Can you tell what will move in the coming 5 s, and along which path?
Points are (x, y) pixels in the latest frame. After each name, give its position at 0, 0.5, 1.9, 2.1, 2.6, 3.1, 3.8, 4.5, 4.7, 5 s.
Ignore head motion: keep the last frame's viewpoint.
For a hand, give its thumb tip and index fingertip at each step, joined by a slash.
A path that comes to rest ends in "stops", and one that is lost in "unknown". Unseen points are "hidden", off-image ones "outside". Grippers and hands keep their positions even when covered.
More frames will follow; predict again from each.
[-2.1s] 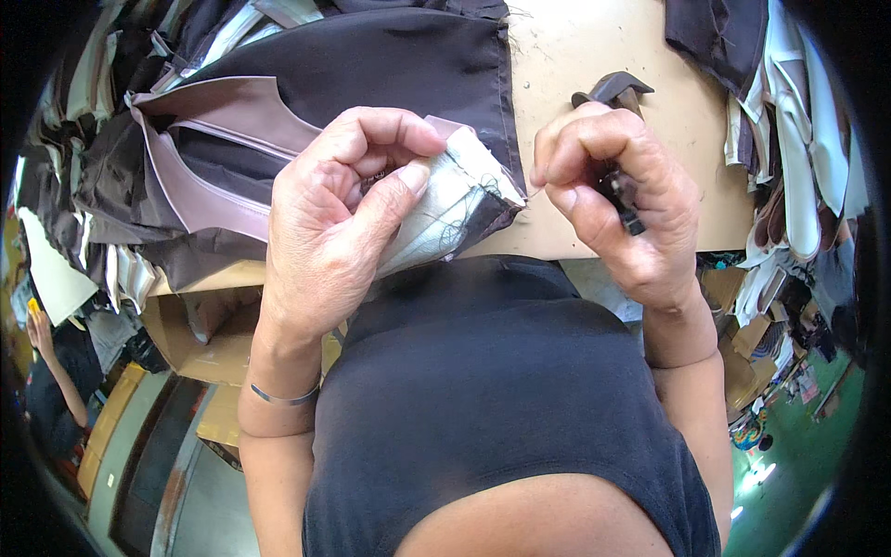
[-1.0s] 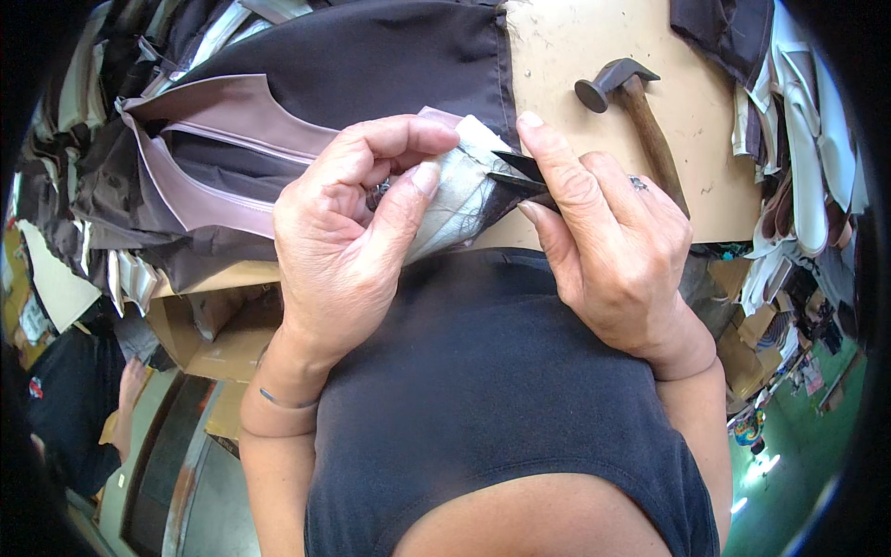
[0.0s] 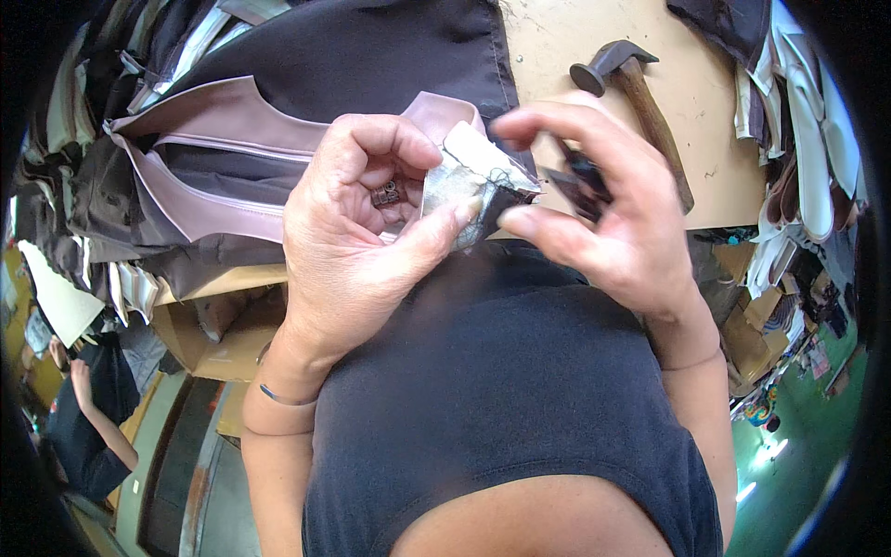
pink leather zipper panel with dark fabric lining: (292, 146) (287, 157) (330, 157) (328, 160) (318, 166) (312, 168) (293, 152) (278, 138) (295, 127) (304, 127)
black thread snips: (578, 181) (510, 131) (471, 143) (486, 125) (485, 109) (493, 132) (519, 121) (699, 87) stops
left hand: (461, 209)/(425, 142) (415, 191)/(408, 153) (417, 200)/(415, 165) (414, 188)/(414, 158) (415, 192)/(402, 169) (426, 211)/(419, 177) (427, 176)/(400, 119) (455, 141)/(457, 90) (477, 137)/(465, 65) (485, 148)/(467, 72)
right hand: (524, 205)/(511, 126) (457, 183)/(439, 148) (452, 164)/(447, 144) (444, 159)/(435, 155) (437, 161)/(423, 156) (446, 168)/(445, 163) (470, 153)/(461, 136) (633, 193)/(618, 171) (561, 163)/(549, 144) (528, 146)/(578, 72)

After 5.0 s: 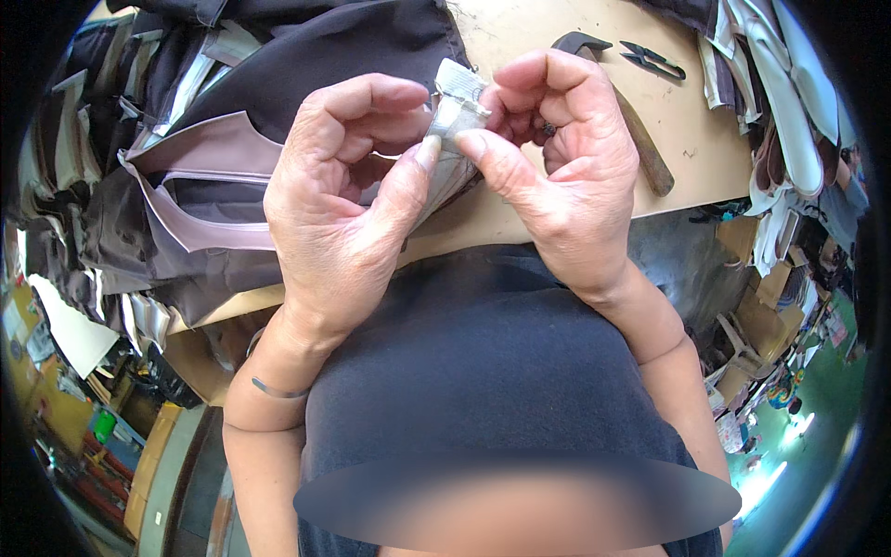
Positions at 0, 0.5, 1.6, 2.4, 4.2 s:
pink leather zipper panel with dark fabric lining: (273, 156) (264, 157) (267, 169) (269, 186) (275, 185)
left hand: (427, 152)/(401, 89) (415, 115)/(429, 124) (290, 264)/(311, 235) (348, 258)/(356, 251) (416, 175)/(416, 181)
right hand: (466, 143)/(501, 68) (447, 153)/(462, 66) (392, 222)/(311, 167) (465, 161)/(402, 116) (460, 224)/(447, 148)

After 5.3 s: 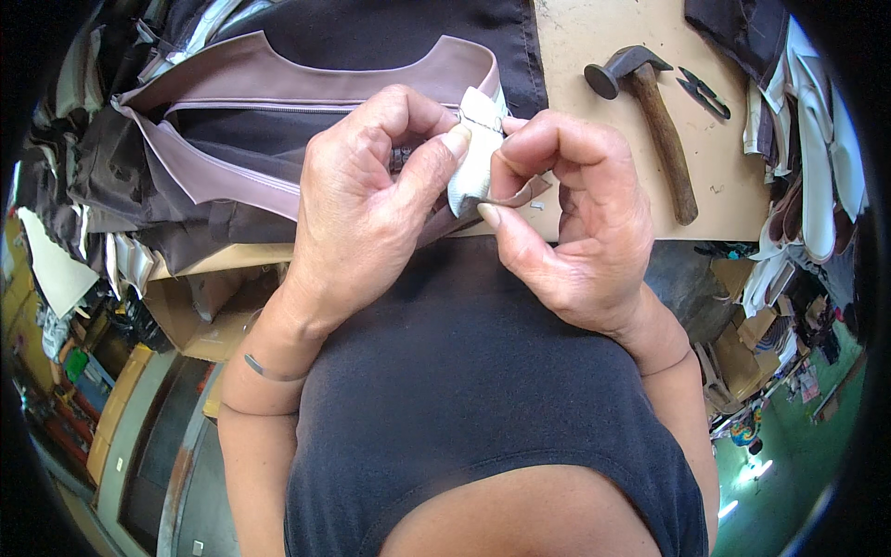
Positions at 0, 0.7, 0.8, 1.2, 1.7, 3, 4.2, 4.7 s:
pink leather zipper panel with dark fabric lining: (317, 118) (300, 119) (274, 113) (238, 184) (274, 169) (241, 198) (273, 182) (288, 178)
left hand: (458, 137)/(449, 140) (410, 177)/(419, 173) (381, 179)/(387, 170) (400, 322)/(378, 231) (432, 273)/(429, 246) (315, 281)/(324, 257) (392, 317)/(398, 272) (392, 314)/(403, 289)
right hand: (496, 211)/(513, 123) (566, 151)/(470, 8) (480, 260)/(362, 78) (467, 192)/(437, 68) (483, 256)/(448, 212) (468, 350)/(378, 202) (480, 230)/(465, 210) (478, 240)/(464, 219)

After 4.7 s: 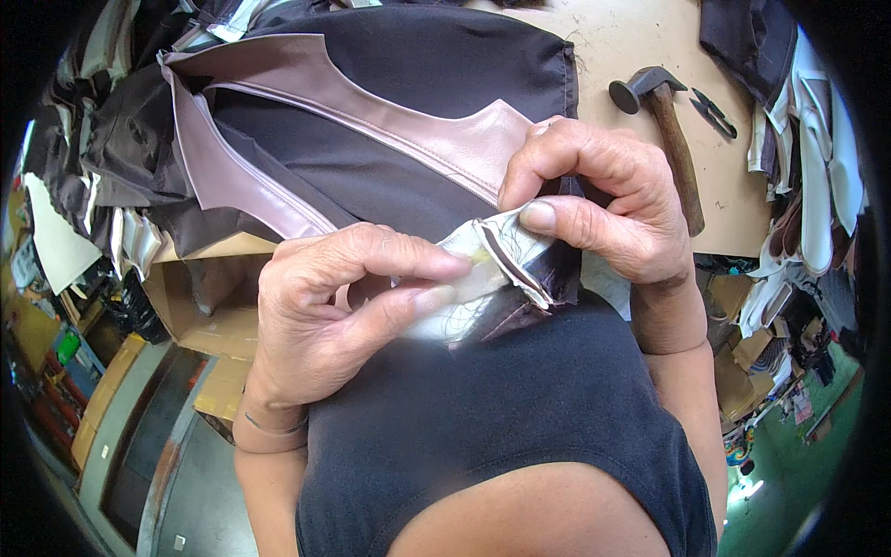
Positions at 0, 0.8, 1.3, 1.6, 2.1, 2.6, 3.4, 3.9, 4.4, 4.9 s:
pink leather zipper panel with dark fabric lining: (348, 146) (359, 146) (355, 153) (354, 155) (351, 159) (347, 167) (332, 169) (340, 161) (339, 160) (332, 160)
left hand: (435, 293)/(455, 265) (444, 290)/(469, 259) (438, 285)/(467, 262) (441, 283)/(469, 260) (423, 287)/(462, 263) (438, 289)/(464, 262) (470, 249)/(496, 222) (463, 248)/(458, 201) (471, 240)/(459, 216) (477, 245)/(459, 210)
right hand: (529, 221)/(516, 203) (536, 215)/(517, 195) (534, 213)/(510, 194) (534, 211)/(511, 193) (530, 224)/(511, 199) (507, 278)/(472, 221) (531, 241)/(489, 180) (536, 225)/(491, 170) (517, 240)/(477, 165) (537, 218)/(488, 143)

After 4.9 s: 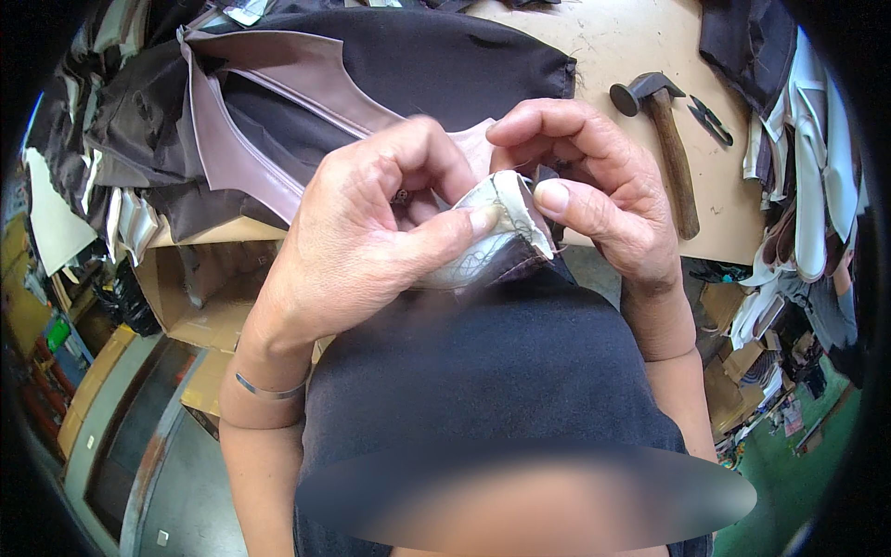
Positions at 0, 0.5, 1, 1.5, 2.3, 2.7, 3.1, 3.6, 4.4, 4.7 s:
pink leather zipper panel with dark fabric lining: (345, 134) (356, 117) (368, 132) (366, 135) (373, 136) (428, 114) (364, 93) (390, 93) (400, 102) (402, 102)
black thread snips: (710, 121) (710, 121) (710, 121) (710, 121) (710, 121) (710, 121) (749, 127) (649, 202) (642, 182) (652, 172)
left hand: (483, 225)/(466, 191) (471, 246)/(447, 173) (449, 264)/(466, 243) (460, 272)/(442, 260) (461, 284)/(439, 220) (466, 213)/(473, 191) (543, 171)/(536, 121) (561, 171)/(554, 128) (569, 190)/(565, 143) (577, 182)/(564, 134)
right hand: (544, 198)/(497, 127) (527, 235)/(484, 157) (515, 234)/(469, 178) (500, 276)/(461, 189) (522, 259)/(480, 185) (706, 116)/(713, 100) (716, 132)/(711, 129) (610, 217)/(634, 171) (600, 190)/(614, 172) (603, 193)/(623, 169)

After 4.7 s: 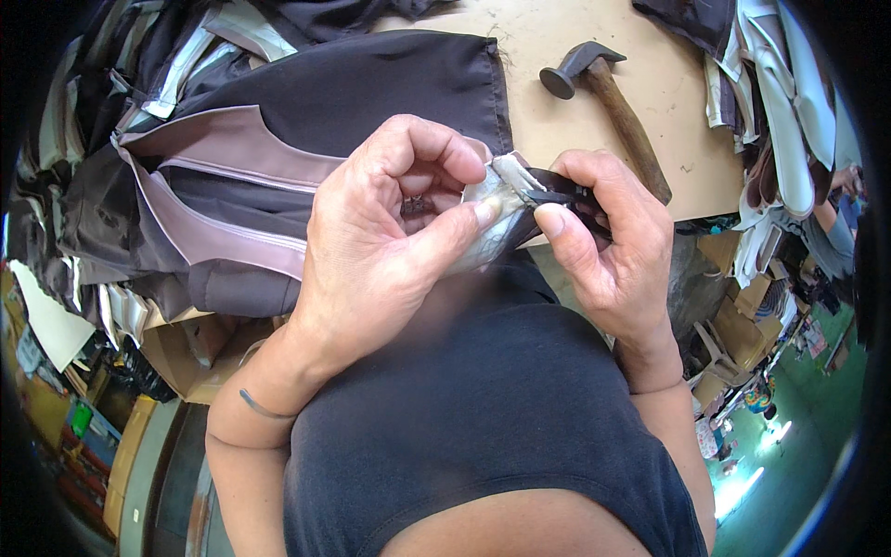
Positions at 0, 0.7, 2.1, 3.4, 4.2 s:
pink leather zipper panel with dark fabric lining: (298, 184) (305, 177) (321, 187) (267, 275) (258, 272)
black thread snips: (564, 198) (573, 186) hidden (543, 223) (543, 223)
left hand: (499, 211)/(475, 161) (487, 219)/(458, 171) (408, 298)/(376, 259) (397, 375)/(362, 349) (393, 369)/(394, 361)
right hand: (535, 209)/(556, 174) (563, 199)/(554, 181) (529, 180)/(520, 113) (415, 360)/(374, 309) (414, 368)/(360, 282)

